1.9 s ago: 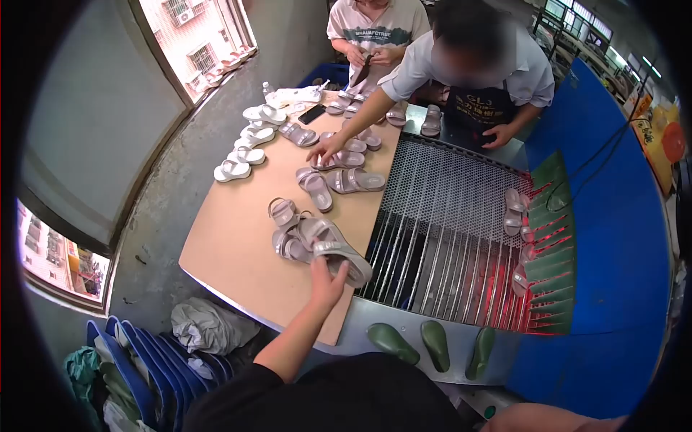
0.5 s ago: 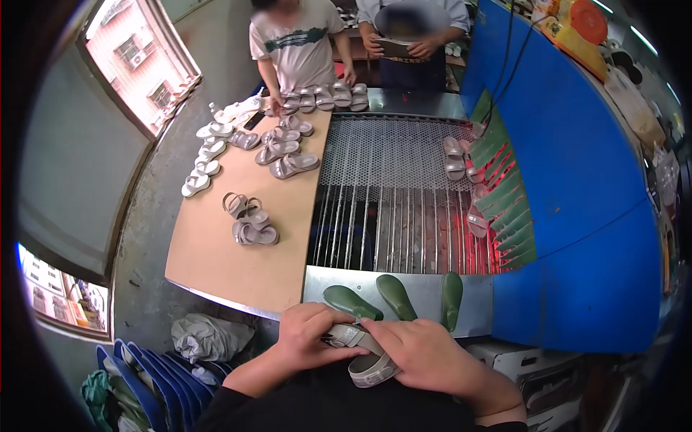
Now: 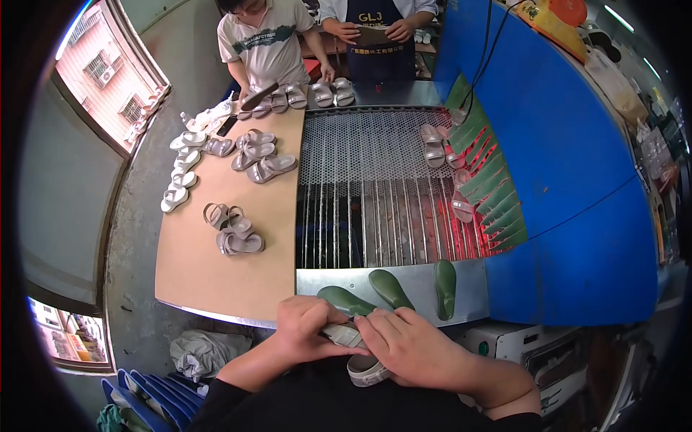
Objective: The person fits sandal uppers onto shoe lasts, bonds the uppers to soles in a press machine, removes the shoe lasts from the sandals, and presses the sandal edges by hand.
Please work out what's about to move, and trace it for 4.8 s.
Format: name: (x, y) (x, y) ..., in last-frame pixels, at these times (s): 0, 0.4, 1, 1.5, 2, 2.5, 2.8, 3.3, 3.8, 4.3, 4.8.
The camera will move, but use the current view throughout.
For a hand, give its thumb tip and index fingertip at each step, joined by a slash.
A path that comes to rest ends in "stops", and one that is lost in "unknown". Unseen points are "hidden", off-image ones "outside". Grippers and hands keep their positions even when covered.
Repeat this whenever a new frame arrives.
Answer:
silver two-strap sandal: (359, 348) (371, 337) (366, 343) (356, 347) (371, 334) (381, 337) (373, 345) (363, 350) (370, 341) (364, 343) (358, 351)
left hand: (363, 346)/(335, 322) (351, 339)/(320, 309) (348, 346)/(314, 323) (353, 351)/(318, 327) (339, 344)/(304, 309) (390, 370)/(382, 306) (389, 369)/(373, 326) (381, 374)/(362, 332) (340, 375)/(323, 329) (342, 374)/(329, 325) (346, 374)/(329, 338)
right hand: (387, 356)/(361, 317) (408, 358)/(406, 309) (403, 352)/(407, 325) (392, 348)/(383, 328) (403, 351)/(405, 308) (392, 351)/(396, 316) (388, 353)/(391, 323) (378, 360)/(379, 328) (416, 351)/(413, 306) (407, 341)/(397, 322) (398, 366)/(377, 320)

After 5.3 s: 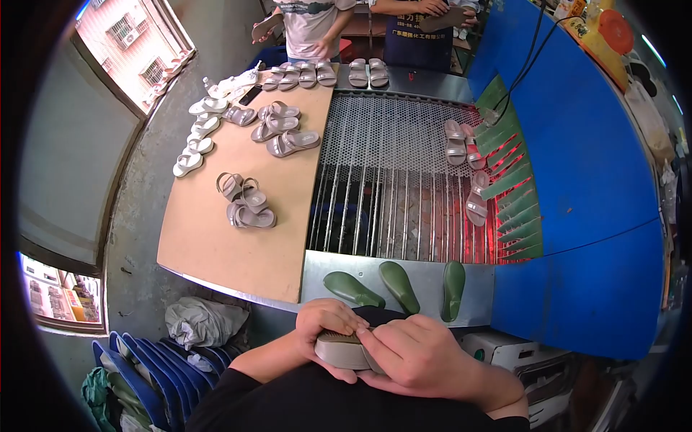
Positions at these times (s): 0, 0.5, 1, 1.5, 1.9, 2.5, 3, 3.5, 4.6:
silver two-strap sandal: (344, 351) (346, 352) (354, 351) (349, 347) (376, 347) (381, 338) (371, 338) (374, 331) (386, 331)
left hand: (358, 374)/(346, 332) (361, 372)/(350, 335) (355, 372)/(344, 332) (364, 367)/(352, 329) (347, 368)/(341, 328) (338, 347)/(333, 308) (337, 347)/(329, 308) (329, 340)/(326, 303) (392, 350)/(401, 319)
right hand: (371, 372)/(367, 335) (369, 367)/(371, 345) (365, 370)/(374, 340) (367, 365)/(375, 344) (398, 358)/(409, 315) (426, 364)/(439, 324) (417, 352)/(429, 345) (417, 353)/(424, 319) (402, 353)/(412, 330)

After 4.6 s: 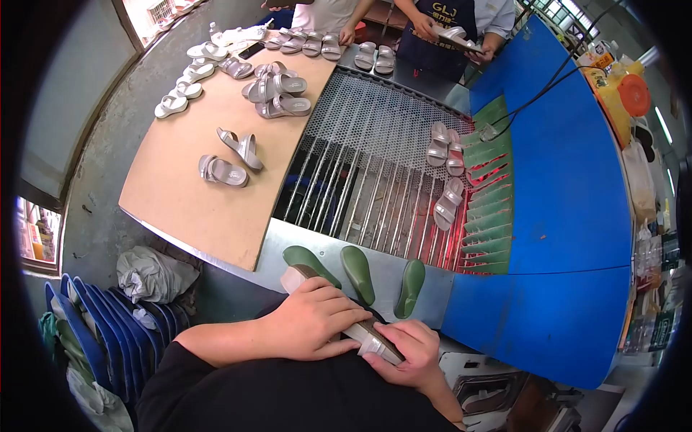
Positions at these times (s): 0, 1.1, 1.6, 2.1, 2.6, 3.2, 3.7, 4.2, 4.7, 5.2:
silver two-strap sandal: (351, 324) (347, 335) (358, 332) (344, 334) (332, 321) (269, 239) (268, 162) (240, 127) (210, 88) (210, 88)
left hand: (354, 345)/(369, 315) (380, 382)/(423, 353) (397, 376)/(448, 360) (382, 374)/(433, 382) (350, 363)/(393, 349) (244, 230)/(254, 229) (238, 141)/(250, 141) (197, 94)/(219, 90) (241, 142)/(226, 129) (227, 133)/(213, 134)
right hand: (365, 351)/(380, 328) (406, 368)/(408, 361) (421, 373)/(427, 363) (409, 386)/(407, 380) (406, 345)/(394, 336) (341, 318)/(344, 309) (315, 302)/(325, 305) (307, 281)/(321, 285) (315, 282)/(322, 285) (342, 295)/(349, 294)

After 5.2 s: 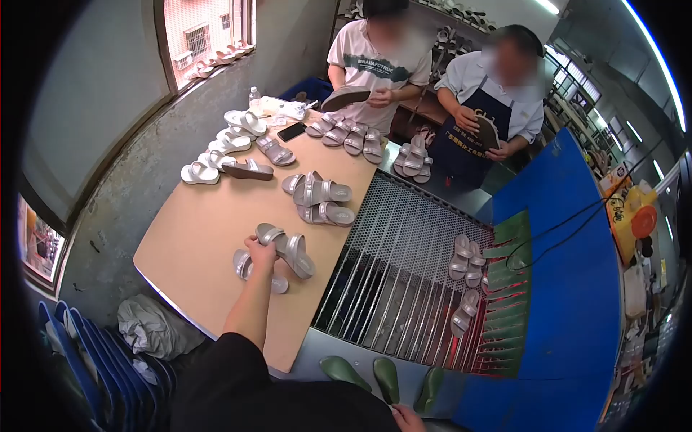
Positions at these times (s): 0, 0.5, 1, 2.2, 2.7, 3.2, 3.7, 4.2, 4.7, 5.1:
silver two-strap sandal: (287, 249) (345, 387) outside outside outside outside outside (385, 426) (398, 422) (378, 430)
left hand: (273, 241)/(256, 237) (329, 402)/(313, 363) outside outside outside outside outside outside/(416, 424) outside/(370, 426) outside
right hand: (393, 411)/(393, 407) (400, 427)/(418, 397) outside outside outside outside outside outside outside/(472, 413) outside/(441, 430)

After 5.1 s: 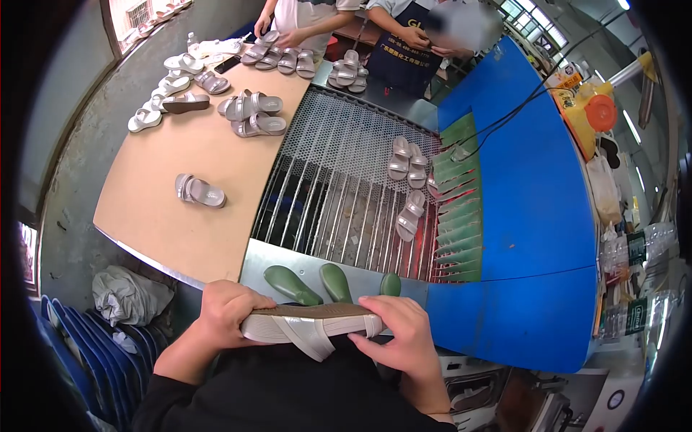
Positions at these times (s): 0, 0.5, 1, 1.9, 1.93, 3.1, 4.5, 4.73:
silver two-strap sandal: (313, 326) (308, 332) (297, 340) (295, 348) (295, 348) (310, 355) (269, 84) (269, 84)
silver two-strap sandal: (200, 191) (200, 191) (200, 191) (200, 191) (200, 191) (200, 191) (252, 115) (265, 90)
left hand: (284, 330)/(269, 305) (283, 341)/(263, 310) (290, 349)/(272, 318) (297, 358)/(279, 331) (297, 359)/(280, 331) (296, 359)/(281, 329) (247, 131)/(255, 147) (305, 196)/(312, 201)
right hand: (356, 331)/(366, 304) (353, 338)/(360, 316) (336, 334)/(325, 322) (323, 347)/(303, 328) (323, 347)/(302, 325) (357, 370)/(355, 333) (367, 301)/(373, 284) (438, 317)/(392, 275)

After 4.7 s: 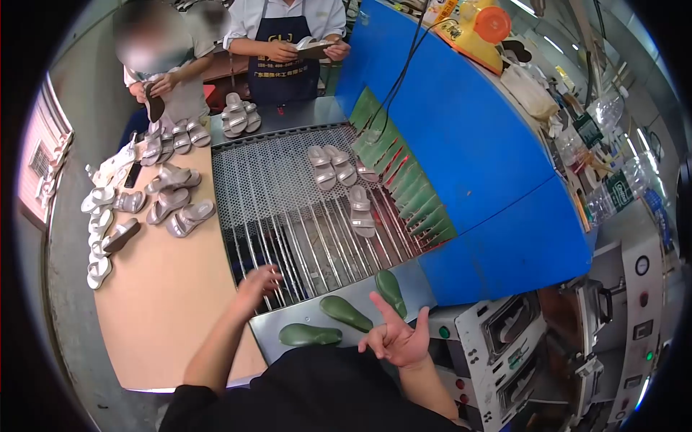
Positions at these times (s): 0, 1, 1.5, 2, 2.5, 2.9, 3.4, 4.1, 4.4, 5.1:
silver two-strap sandal: (361, 212) (361, 212) hidden hidden (268, 349) (265, 343) (357, 374) (488, 393) (484, 402) (513, 323)
green shoe last: (390, 294) (390, 294) hidden hidden (385, 294) (343, 351) (369, 380) (483, 396) (477, 406) hidden
brown-soled sandal on a last: hidden hidden hidden hidden hidden hidden hidden (520, 325) (520, 320) (356, 405)
left hand: (264, 270)/(272, 266) (272, 346)/(280, 344) unknown
right hand: (430, 305)/(371, 296) (371, 262)/(371, 246) unknown

